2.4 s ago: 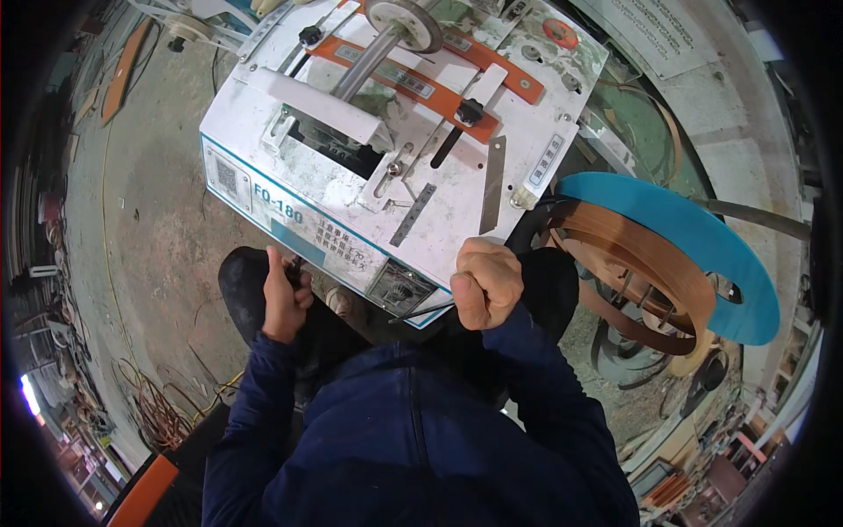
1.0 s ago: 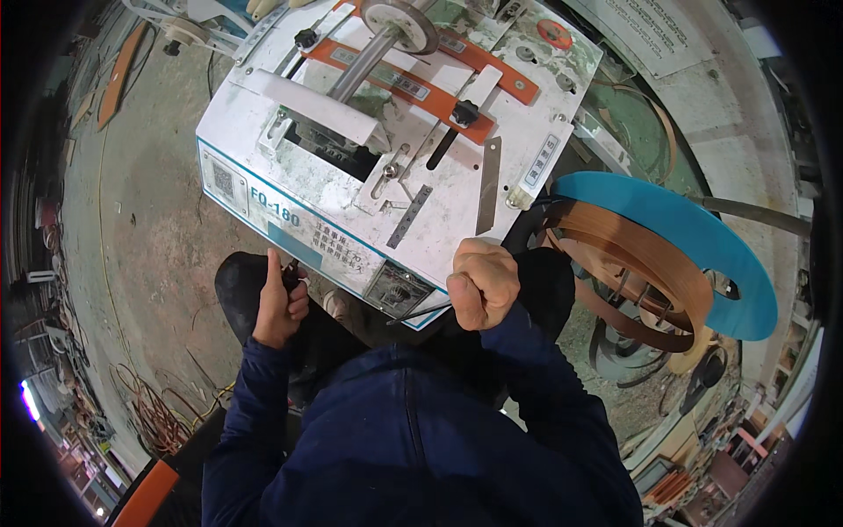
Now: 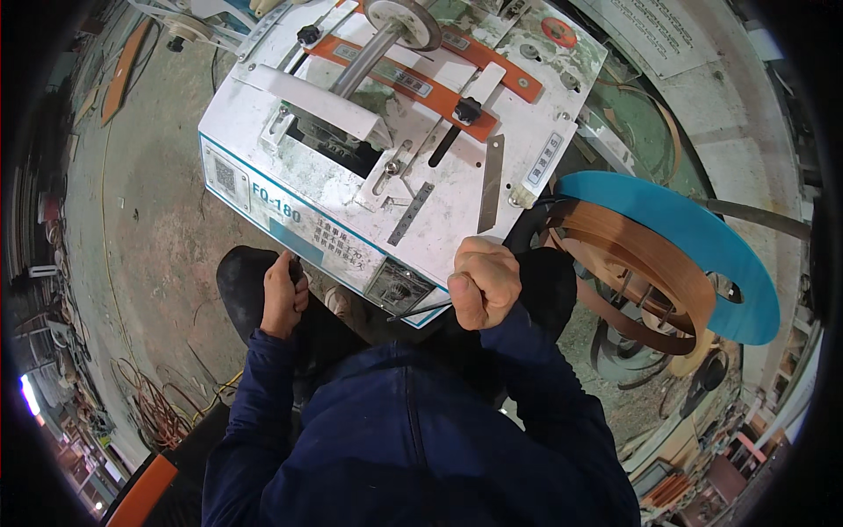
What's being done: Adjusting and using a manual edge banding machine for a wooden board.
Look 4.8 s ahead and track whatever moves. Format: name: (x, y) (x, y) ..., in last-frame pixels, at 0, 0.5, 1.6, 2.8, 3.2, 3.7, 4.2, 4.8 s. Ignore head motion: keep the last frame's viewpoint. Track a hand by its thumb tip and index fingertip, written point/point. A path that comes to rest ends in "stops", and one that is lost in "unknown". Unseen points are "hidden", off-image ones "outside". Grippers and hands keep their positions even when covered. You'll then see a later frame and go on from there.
long metal hex key: (425, 310) (429, 312) (428, 310) (486, 208) (487, 201) (630, 52) outside outside
small black adjustment handle: (295, 269) (292, 266) (291, 268) (282, 285) hidden hidden hidden hidden
left hand: (284, 249)/(296, 266) (270, 254)/(290, 262) (281, 248)/(298, 272) (278, 152)/(256, 113) (339, 139)/(287, 82) (375, 59)/(361, 17) (403, 87)/(390, 92) (428, 91)/(391, 106)
right hand: (444, 276)/(470, 286) (443, 279)/(469, 288) (446, 273)/(467, 281) (542, 207)/(539, 227) (543, 220)/(529, 203) (685, 65)/(666, 53) outside outside

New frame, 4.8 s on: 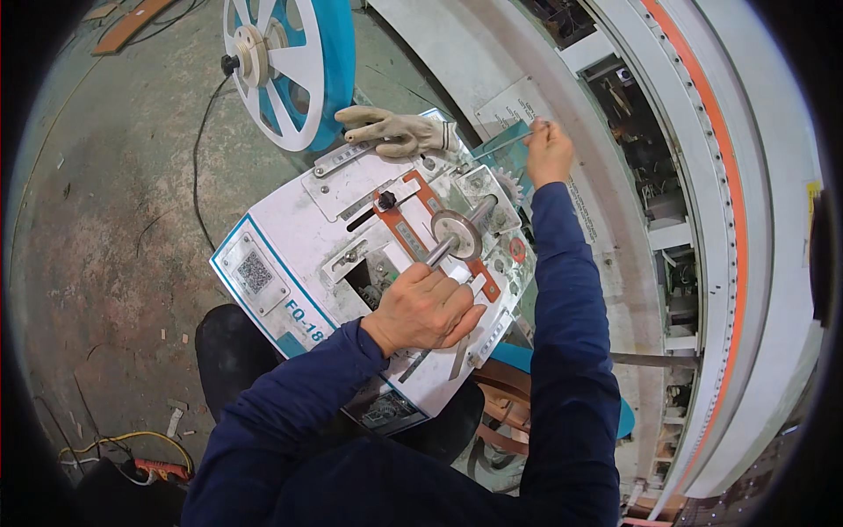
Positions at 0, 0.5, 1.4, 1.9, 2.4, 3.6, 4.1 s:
long metal hex key: (503, 145) (493, 150) (487, 157) stops
right hand: (541, 118)/(536, 130) (517, 125)/(516, 137) (497, 126)/(500, 114) (512, 122)/(510, 106) (510, 119)/(495, 126) (511, 127)/(501, 123) (508, 119)/(504, 135)

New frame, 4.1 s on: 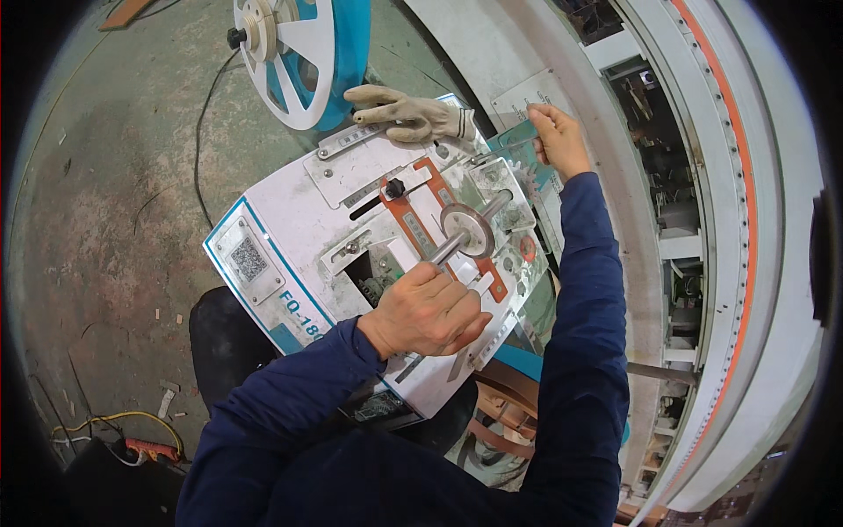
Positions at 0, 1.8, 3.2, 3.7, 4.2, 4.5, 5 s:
long metal hex key: (507, 148) (490, 140) (511, 147) stops
right hand: (529, 110)/(524, 127) (527, 120)/(524, 117) (534, 114)/(532, 115) (533, 122)/(536, 110) (537, 126)/(532, 119) (537, 134)/(533, 121) (542, 141)/(538, 127)

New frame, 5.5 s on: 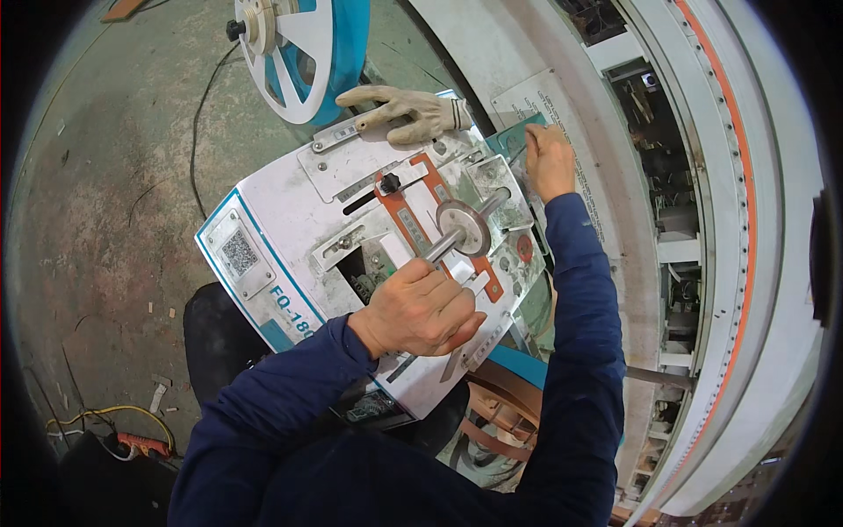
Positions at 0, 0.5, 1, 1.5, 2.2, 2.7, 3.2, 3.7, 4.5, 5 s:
long metal hex key: (507, 152) (514, 142) (505, 139) (504, 134) (505, 140) (508, 144) (596, 296) (463, 347) (478, 323) (460, 324)
left hand: (472, 311)/(463, 304) (472, 312)/(462, 305) (472, 311)/(463, 304) (475, 311)/(454, 310) (475, 310)/(454, 310) (471, 312)/(451, 312) (458, 293)/(452, 293) (450, 284)/(466, 270) (455, 341)/(459, 330) (441, 331)/(456, 324)
right hand: (529, 136)/(530, 126) (549, 119)/(554, 108) (534, 120)/(536, 113) (533, 122)/(537, 103) (527, 127)/(536, 123) (531, 103)/(532, 135) (602, 291)/(591, 291) (507, 356)/(503, 343) (480, 353)/(488, 329) (480, 351)/(499, 340)

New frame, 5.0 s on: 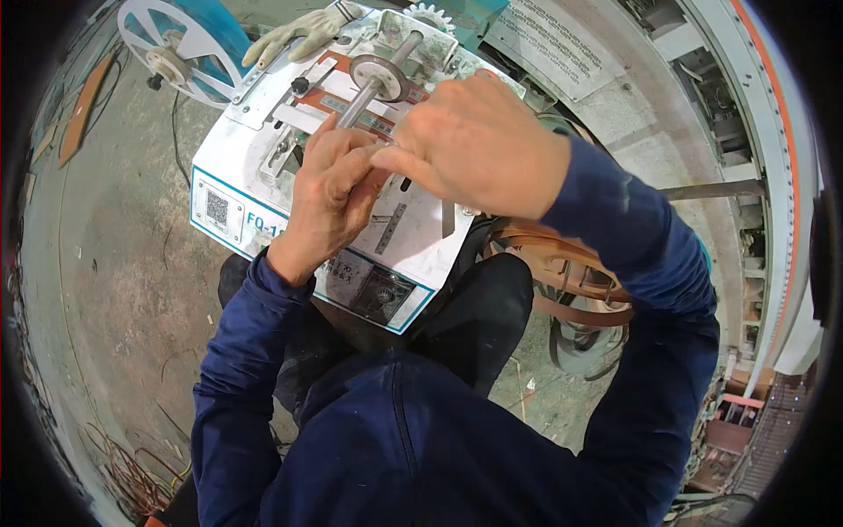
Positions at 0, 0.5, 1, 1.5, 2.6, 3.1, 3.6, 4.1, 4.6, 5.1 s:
long metal hex key: (383, 149) (382, 152) (379, 154) (386, 158) hidden (382, 153) (395, 141) (405, 182) (397, 168) (388, 154)
left hand: (382, 170)/(387, 153) (391, 182)/(397, 167) (379, 180)/(386, 163) (392, 186)/(401, 172) (389, 192)/(399, 180) (373, 184)/(389, 167) (381, 190)/(396, 176) (377, 188)/(397, 173) (379, 187)/(403, 172) (383, 189)/(395, 173)
right hand: (413, 163)/(433, 144) (389, 143)/(416, 141) (391, 188)/(422, 159) (392, 162)/(424, 146) (394, 157)/(409, 126) (390, 179)/(420, 159) (390, 160)/(426, 140) (412, 200)/(426, 171) (392, 199)/(400, 172) (391, 182)/(419, 158)

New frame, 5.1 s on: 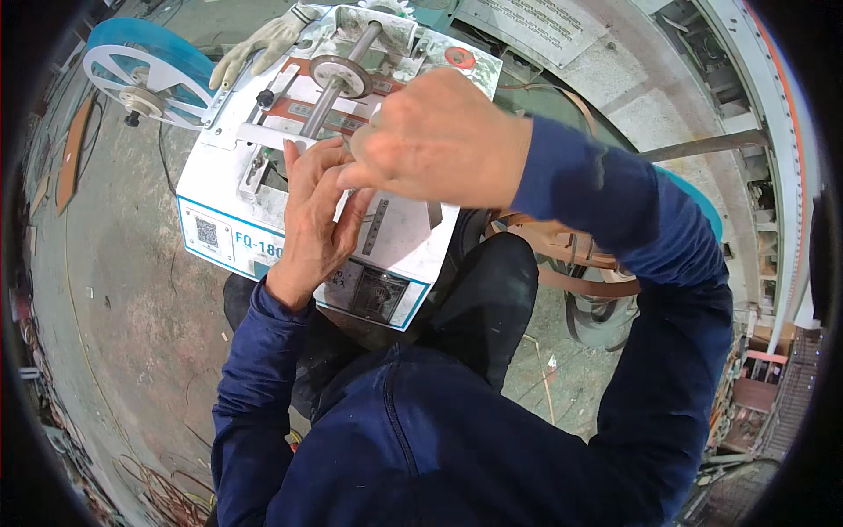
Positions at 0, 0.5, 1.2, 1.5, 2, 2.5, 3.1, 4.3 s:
long metal hex key: (353, 153) (396, 192) (450, 245) (464, 163) (486, 88) (461, 75) (462, 124) (428, 217)
left hand: (358, 188)/(365, 170) (359, 178)/(364, 167) (411, 255)/(429, 231) (363, 224)/(339, 174) (275, 178)/(248, 155) (276, 180)/(253, 157) (276, 185)/(257, 162) (235, 196)/(225, 170)
right hand: (356, 182)/(382, 152) (360, 173)/(393, 173) (466, 273)/(452, 239) (525, 170)/(502, 179) (521, 81)/(504, 77) (474, 102)/(466, 110) (510, 138)/(493, 147) (473, 244)/(458, 251)

